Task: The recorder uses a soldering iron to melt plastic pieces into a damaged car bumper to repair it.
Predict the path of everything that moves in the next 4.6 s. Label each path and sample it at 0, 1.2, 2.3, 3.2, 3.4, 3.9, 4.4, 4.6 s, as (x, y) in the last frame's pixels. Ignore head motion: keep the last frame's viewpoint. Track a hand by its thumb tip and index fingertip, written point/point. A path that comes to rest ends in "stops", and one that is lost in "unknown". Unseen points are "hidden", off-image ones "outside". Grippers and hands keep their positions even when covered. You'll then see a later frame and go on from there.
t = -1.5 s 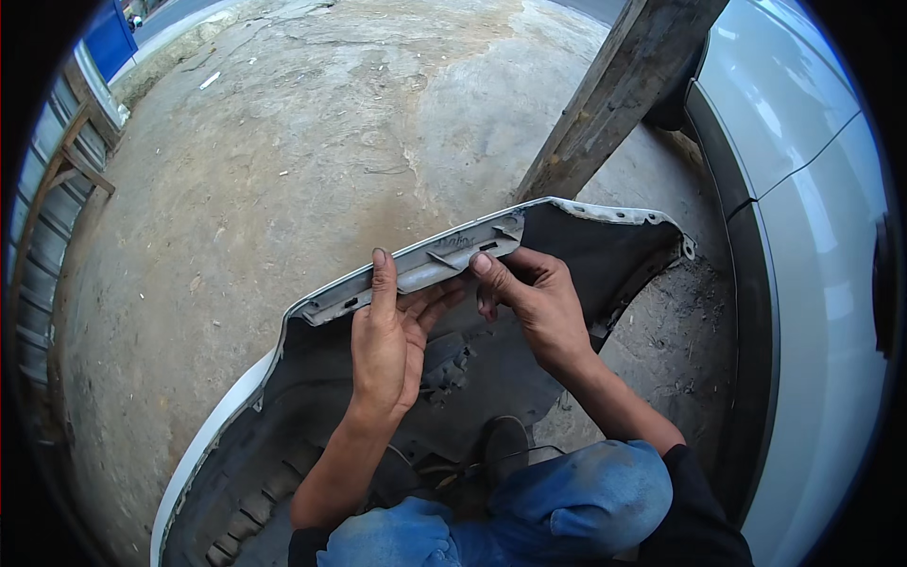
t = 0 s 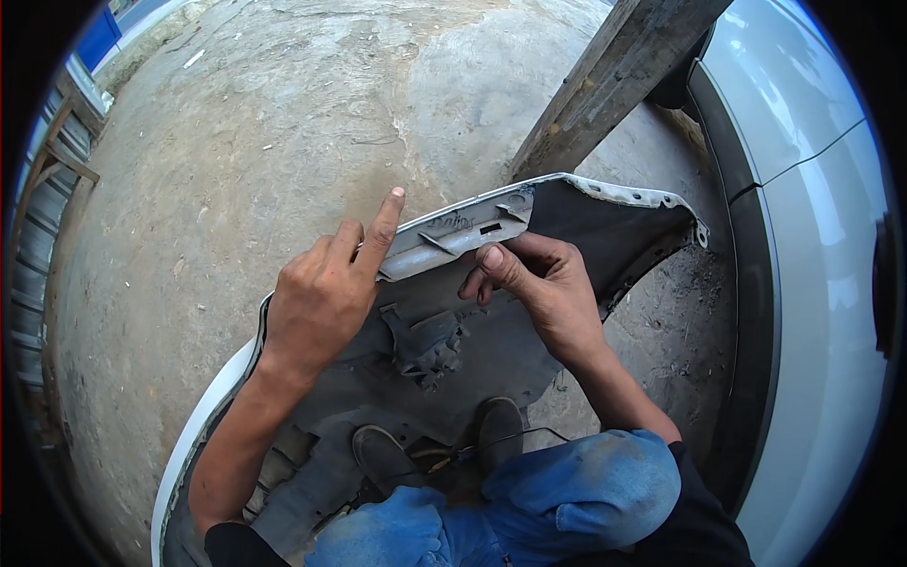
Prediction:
white car bumper with dark interior: (418, 347) (402, 361) (403, 358) (409, 353) (410, 352) (410, 352) (430, 342) (470, 336)
left hand: (351, 271)/(397, 189) (366, 272)/(405, 187) (374, 257)/(448, 219) (377, 260)/(447, 222) (376, 262)/(446, 225) (377, 262)/(447, 223) (377, 260)/(447, 226) (329, 253)/(401, 209)
right hand: (485, 243)/(469, 269) (478, 222)/(465, 202) (481, 216)/(474, 190) (499, 195)/(489, 162) (500, 193)/(491, 166) (504, 190)/(503, 173) (763, 244)/(732, 228) (652, 366)/(638, 366)

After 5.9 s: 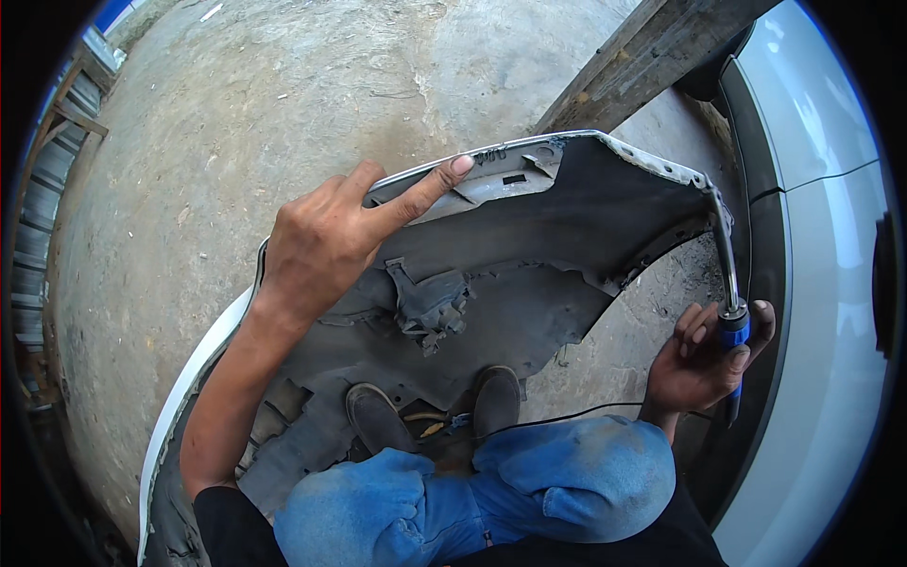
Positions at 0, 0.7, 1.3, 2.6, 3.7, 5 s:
blue soldering iron: (733, 319) (630, 290) (618, 284) (672, 342) (619, 295) (616, 293)
left hand: (377, 204)/(458, 170) (389, 201)/(475, 168) (389, 201)/(475, 169) stops
right hand: (747, 352)/(753, 293) (656, 322)/(691, 293) (648, 311)/(680, 286) (702, 399)/(718, 328) (606, 353)/(665, 335) (605, 346)/(655, 326)

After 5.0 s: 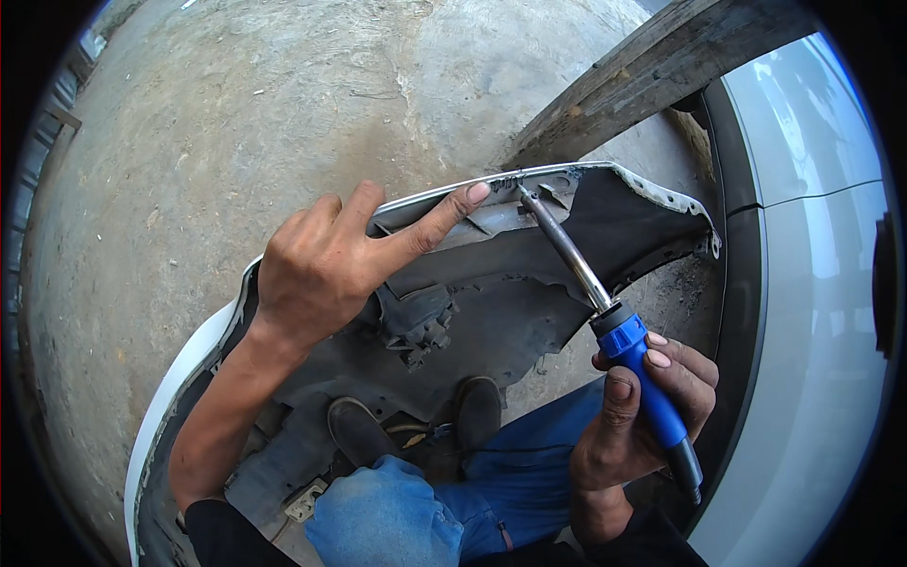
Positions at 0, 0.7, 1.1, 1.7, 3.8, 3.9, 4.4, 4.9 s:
blue soldering iron: (616, 327) (631, 325) (629, 326) (627, 327) (627, 334) (627, 333) (627, 330) (742, 267)
left hand: (386, 224)/(470, 198) (394, 226)/(474, 196) (395, 227)/(473, 195) (394, 228)/(472, 195) (418, 227)/(482, 202) (419, 226)/(483, 201) (396, 228)/(474, 199) (401, 220)/(480, 201)
right hand: (606, 378)/(651, 358) (627, 377)/(667, 357) (627, 376)/(667, 357) (626, 375)/(664, 358) (626, 381)/(664, 365) (627, 381)/(667, 366) (626, 380)/(669, 364) (807, 334)/(778, 271)

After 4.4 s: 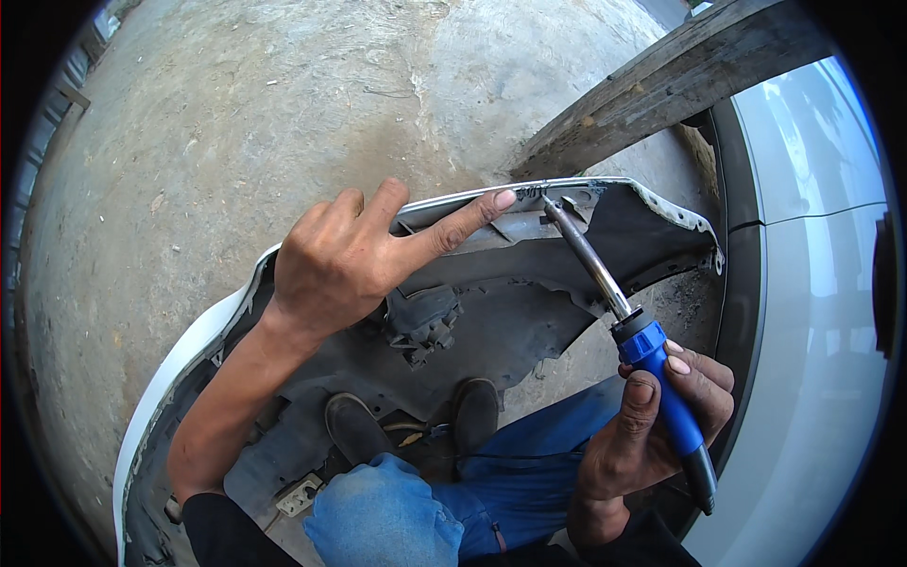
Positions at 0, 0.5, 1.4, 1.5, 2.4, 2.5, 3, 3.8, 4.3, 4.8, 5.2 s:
blue soldering iron: (636, 335) (744, 280) (648, 320) (644, 316) (641, 311) (640, 310) (640, 313) (633, 312) (631, 314) (623, 320) (624, 313)
left hand: (414, 225)/(494, 201) (420, 218)/(501, 203) (418, 216)/(498, 203) (412, 219)/(496, 200) (422, 212)/(501, 200) (422, 213)/(501, 200) (428, 215)/(501, 200) (399, 211)/(489, 198) stops
right hand: (634, 381)/(674, 368) (803, 344)/(778, 285) (669, 369)/(681, 338) (660, 363)/(676, 333) (645, 352)/(673, 330) (647, 351)/(672, 330) (650, 356)/(668, 334) (633, 354)/(661, 331) (626, 354)/(656, 332) (611, 363)/(643, 345) (617, 357)/(646, 338)

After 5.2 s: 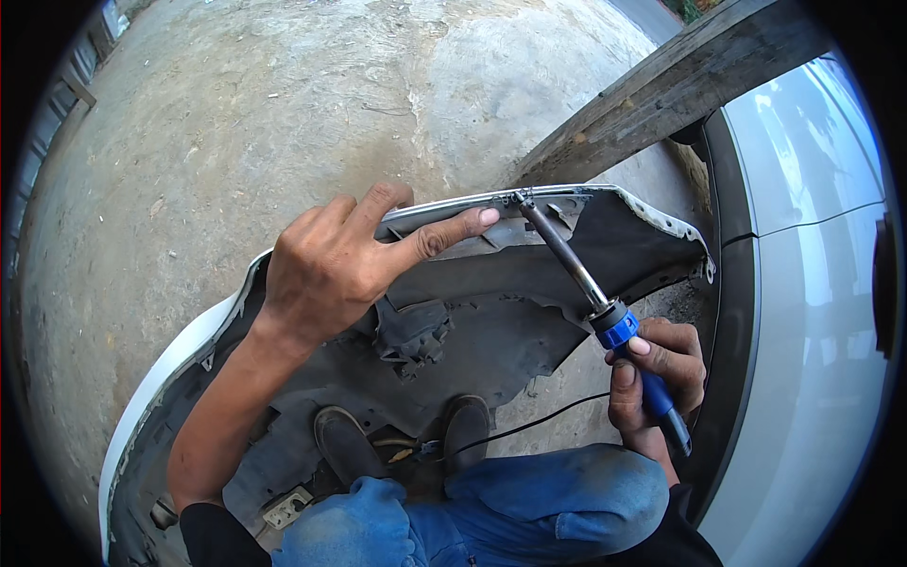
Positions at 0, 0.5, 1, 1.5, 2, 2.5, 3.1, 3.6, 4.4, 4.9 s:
blue soldering iron: (612, 322) (622, 306) (627, 300) (628, 299) (630, 301) (668, 273) (673, 219) (625, 210) (617, 220) (621, 211)
right hand: (607, 367)/(635, 346) (639, 342)/(649, 314) (651, 331)/(651, 305) (656, 330)/(653, 304) (659, 333)/(656, 305) (705, 299)/(684, 274) (638, 274)/(669, 244) (550, 249)/(591, 241) (542, 249)/(577, 246) (546, 243)/(581, 238)

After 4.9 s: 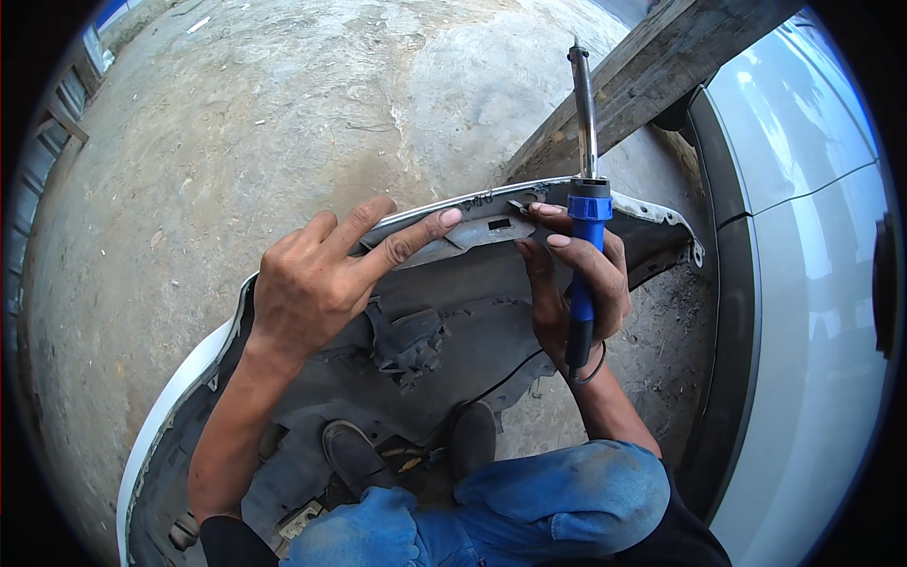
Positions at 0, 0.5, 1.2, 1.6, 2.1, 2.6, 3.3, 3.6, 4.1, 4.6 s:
blue soldering iron: (590, 204) (588, 197) (716, 220) (673, 248) (635, 257) (633, 255) (634, 247) (634, 246) (630, 250) (627, 248)
right hand: (520, 244)/(549, 235) (520, 242)/(555, 227) (751, 291)/(737, 214) (742, 283)/(689, 228) (701, 264)/(670, 240) (701, 258)/(665, 239) (694, 245)/(660, 230) (696, 243)/(666, 228) (693, 246)/(656, 241) (686, 246)/(654, 238)

